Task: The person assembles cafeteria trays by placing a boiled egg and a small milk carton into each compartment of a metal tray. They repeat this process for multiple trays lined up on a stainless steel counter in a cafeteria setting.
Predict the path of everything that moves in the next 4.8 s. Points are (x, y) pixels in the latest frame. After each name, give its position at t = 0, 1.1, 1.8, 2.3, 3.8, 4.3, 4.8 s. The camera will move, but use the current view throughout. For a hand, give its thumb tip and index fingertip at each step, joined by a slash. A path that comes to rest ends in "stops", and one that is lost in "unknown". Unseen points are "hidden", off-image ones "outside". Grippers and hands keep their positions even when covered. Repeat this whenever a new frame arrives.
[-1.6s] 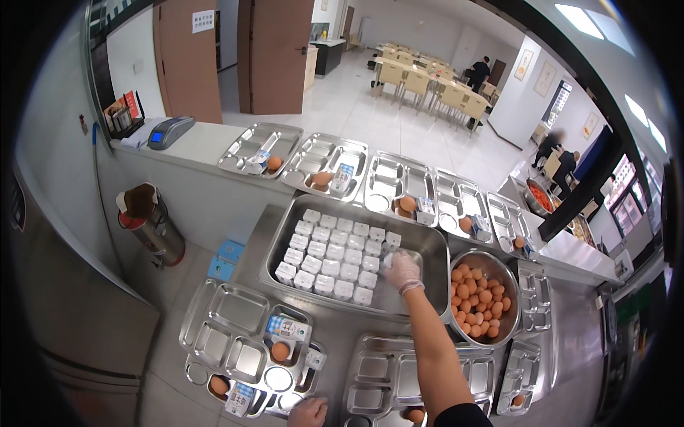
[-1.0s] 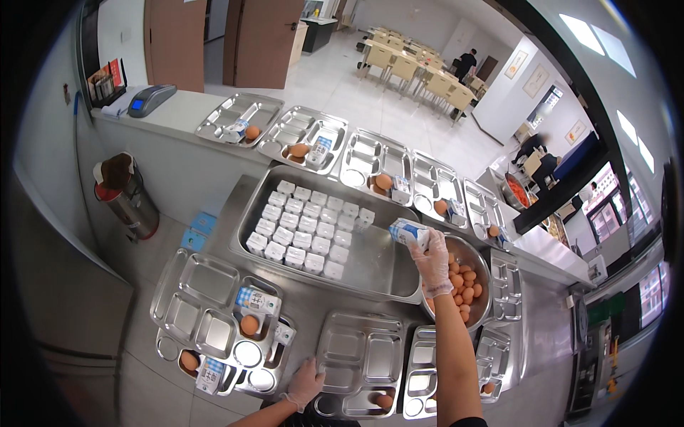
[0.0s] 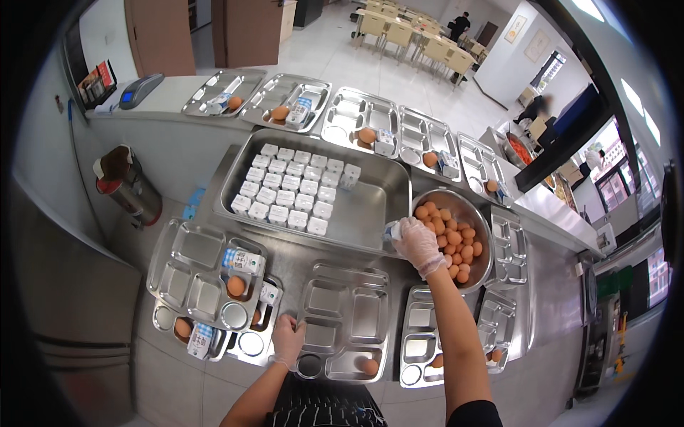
steel compartment tray: (343, 321) (343, 321) (342, 329) (331, 346) (197, 275) (183, 268) (183, 268)
small blue and white milk carton: (395, 232) (354, 364) (354, 366) (352, 386) (193, 319) (174, 311) (174, 311)
brown boiled egg: (369, 366) (369, 366) (376, 369) (370, 387) (210, 326) (203, 323) (193, 319)
left hand: (303, 323)/(293, 322) (300, 323)/(294, 318) (301, 329)/(297, 325) (290, 352)/(289, 350) (157, 258)/(154, 250) (218, 296)/(218, 281) (336, 322)/(335, 311)
right hand: (396, 238)/(405, 228) (356, 385)/(359, 375) (377, 367)/(385, 361) (377, 374)/(383, 376) (257, 329)/(262, 324) (427, 334)/(427, 330) (455, 276)/(457, 272)

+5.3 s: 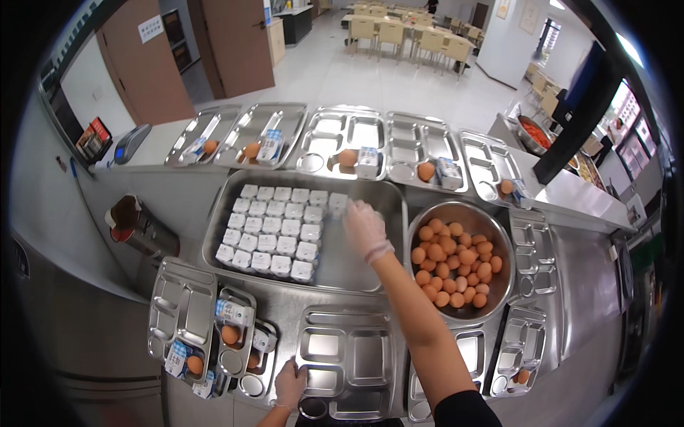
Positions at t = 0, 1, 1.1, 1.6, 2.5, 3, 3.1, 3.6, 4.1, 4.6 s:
small blue and white milk carton: (338, 205) (365, 227) (373, 237) (370, 269) (373, 402) stops
small blue and white milk carton: (301, 271) (301, 271) (301, 271) (301, 271) (301, 271) (301, 271) (301, 271) (301, 271) (325, 268) (371, 246)
small blue and white milk carton: (307, 251) (307, 251) (307, 251) (307, 251) (307, 251) (307, 251) (307, 251) (309, 248) (312, 249) (315, 239)
left hand: (305, 368)/(298, 368) (304, 366)/(292, 364) (302, 363)/(291, 361) (302, 361)/(296, 359) (297, 356)/(291, 354) (292, 320)/(291, 310) (292, 285)/(293, 273) (310, 244)/(313, 242) (310, 255)/(311, 246) (308, 249)/(316, 232)
right hand: (351, 216)/(351, 209) (377, 243)/(367, 227) (382, 250)/(374, 237) (385, 273)/(381, 265) (378, 414)/(376, 413) (373, 338)/(372, 328) (336, 299)/(334, 288) (309, 279)/(312, 266) (333, 272)/(340, 266) (379, 263)/(388, 242)

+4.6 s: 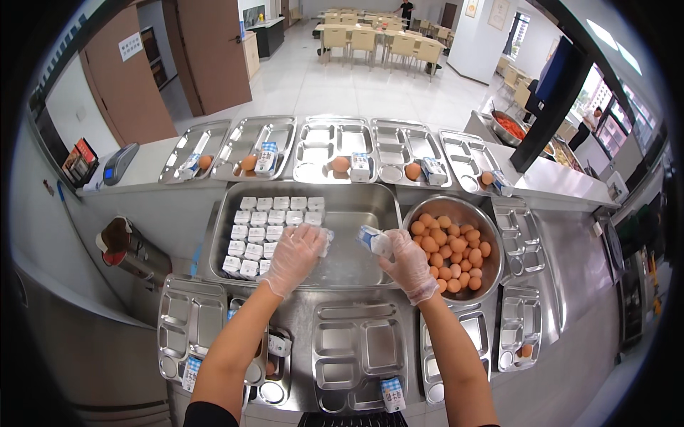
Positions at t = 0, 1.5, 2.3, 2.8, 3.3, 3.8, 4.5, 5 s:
steel compartment tray: (519, 329) (519, 329) (519, 329) (519, 329) (519, 329) (519, 329) (494, 337) (505, 330)
small blue and white milk carton: (374, 241) (394, 268) (476, 370) (478, 376) stops
small blue and white milk carton: (321, 241) (332, 271) (388, 323) (488, 364) (530, 363) (520, 353) (512, 361) (524, 353)
brown boiled egg: (526, 350) (526, 350) (526, 350) (526, 350) (526, 350) (526, 350) (502, 368) (510, 360)
left hand: (315, 251)/(322, 234) (327, 273)/(317, 259) (362, 327)/(366, 324) (476, 375)/(475, 373) (530, 375)/(522, 377) (502, 372)/(506, 367) (497, 385)/(496, 384) (496, 372)/(496, 368)
right hand: (382, 256)/(389, 236) (396, 275)/(409, 267) (479, 380)/(469, 377) (499, 388)/(491, 384) (529, 366)/(528, 360) (524, 353)/(527, 349) (514, 350)/(518, 342) (530, 331)/(536, 324)

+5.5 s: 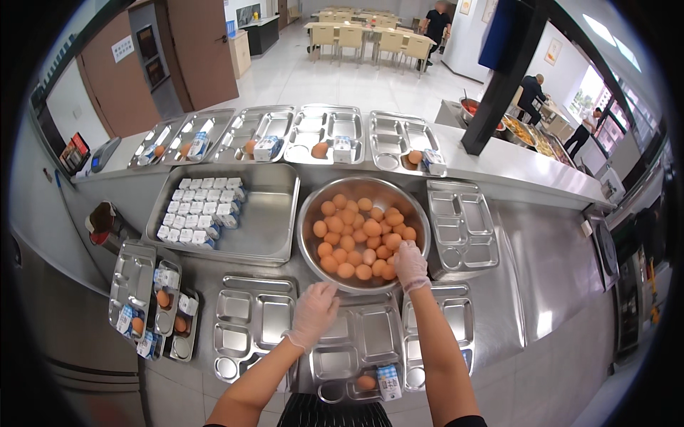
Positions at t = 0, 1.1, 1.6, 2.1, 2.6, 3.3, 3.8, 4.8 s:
steel compartment tray: (358, 350) (358, 350) (358, 350) (358, 350) (358, 350) (356, 354) (360, 370) (191, 311)
small blue and white milk carton: (389, 382) (389, 382) (389, 382) (389, 382) (389, 382) (396, 383) (407, 393) (229, 319)
brown boiled egg: (366, 382) (366, 382) (366, 382) (366, 382) (366, 382) (374, 385) (383, 399) (215, 336)
brown boiled egg: hidden (401, 239) (331, 304) (257, 362) stops
left hand: (337, 301)/(336, 285) (223, 340)/(217, 329) (218, 360)/(210, 350) (270, 316)/(266, 298) (328, 358)/(327, 344) (332, 392)/(336, 387) (345, 408)/(348, 402) (208, 367)/(211, 360)
right hand: (397, 254)/(402, 249) (397, 246)/(401, 231) (256, 369)/(253, 360) (372, 311)/(379, 299) (438, 384)/(436, 382) (397, 402)/(396, 395) (410, 411)/(410, 407) (268, 335)/(269, 323)

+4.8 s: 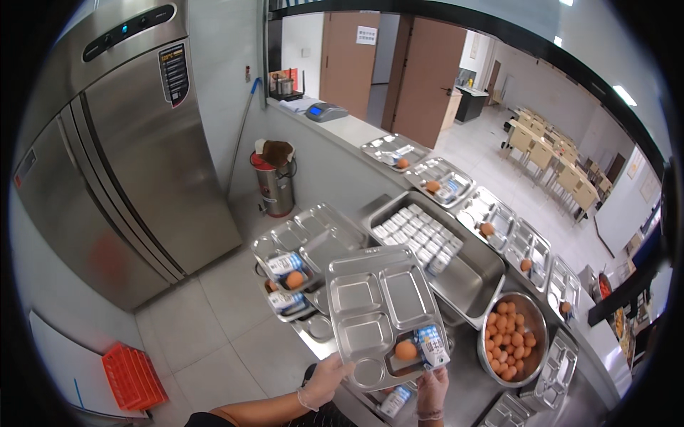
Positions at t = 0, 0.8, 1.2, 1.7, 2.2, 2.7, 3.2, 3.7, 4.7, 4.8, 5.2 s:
steel compartment tray: (305, 241) (277, 240) (302, 238) (311, 247) stops
steel compartment tray: (386, 316) (325, 245) (355, 275) (413, 358) (421, 345) (448, 355) stops
steel compartment tray: (506, 412) (506, 412) (506, 412) (506, 412) (506, 412) (506, 412) outside outside (388, 340) (389, 339) (407, 342)
small blue and white milk carton: (284, 264) (278, 277) (278, 275) (284, 265) stops
small blue and white milk carton: (432, 346) (373, 264) (406, 302) (460, 376) (456, 350) (456, 343) stops
small blue and white milk carton: outside outside outside outside outside outside outside outside (383, 381) (381, 381) (391, 379)
brown boiled egg: (405, 350) (353, 269) (383, 306) (439, 384) (439, 359) (440, 353) stops
brown boiled egg: outside outside outside outside outside outside outside outside (368, 368) (366, 367) (377, 367)
left hand: (354, 364)/(356, 359) (264, 273)/(263, 270) (259, 271)/(260, 273) (281, 333)/(282, 327) (326, 368)/(326, 368) (310, 349)/(311, 348) outside outside (339, 330)/(342, 325) (339, 328)/(342, 322) (353, 320)/(357, 311)
right hand: (427, 371)/(432, 363) (380, 294)/(384, 289) (409, 330)/(412, 325) (457, 400)/(460, 390) (455, 367)/(452, 365) (476, 397)/(476, 394) outside outside (404, 384)/(406, 384) (403, 381)/(407, 381) (455, 400)/(459, 397)

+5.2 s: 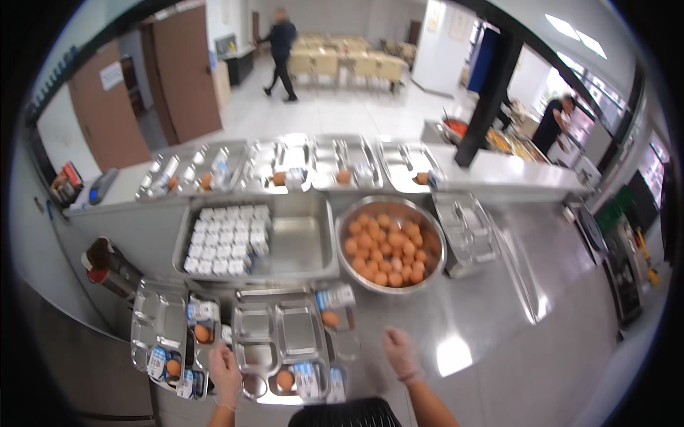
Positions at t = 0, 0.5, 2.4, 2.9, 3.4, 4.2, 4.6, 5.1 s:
steel compartment tray: (466, 228) (461, 230) (462, 278) (403, 271) (393, 265) (398, 265) (388, 258) (361, 281)
small blue and white milk carton: (239, 265) (239, 265) (239, 265) (239, 265) (258, 252) (289, 266) (362, 280) (401, 318)
brown boiled egg: hidden hidden (481, 318) (423, 320) (405, 315) (400, 312) (380, 301) (376, 326)
left hand: (233, 357)/(228, 347) (383, 335)/(379, 327) (470, 311)/(471, 294) (262, 247)/(261, 236) (257, 256)/(256, 243) (275, 271)/(272, 256) (343, 292)/(341, 293) (398, 343)/(398, 343)
right hand: (387, 337)/(389, 332) (485, 250)/(488, 251) (500, 304)/(499, 304) (459, 292)/(455, 292) (447, 292)/(449, 290) (442, 288)/(445, 291) (426, 287)/(431, 290) (417, 295)/(420, 292)

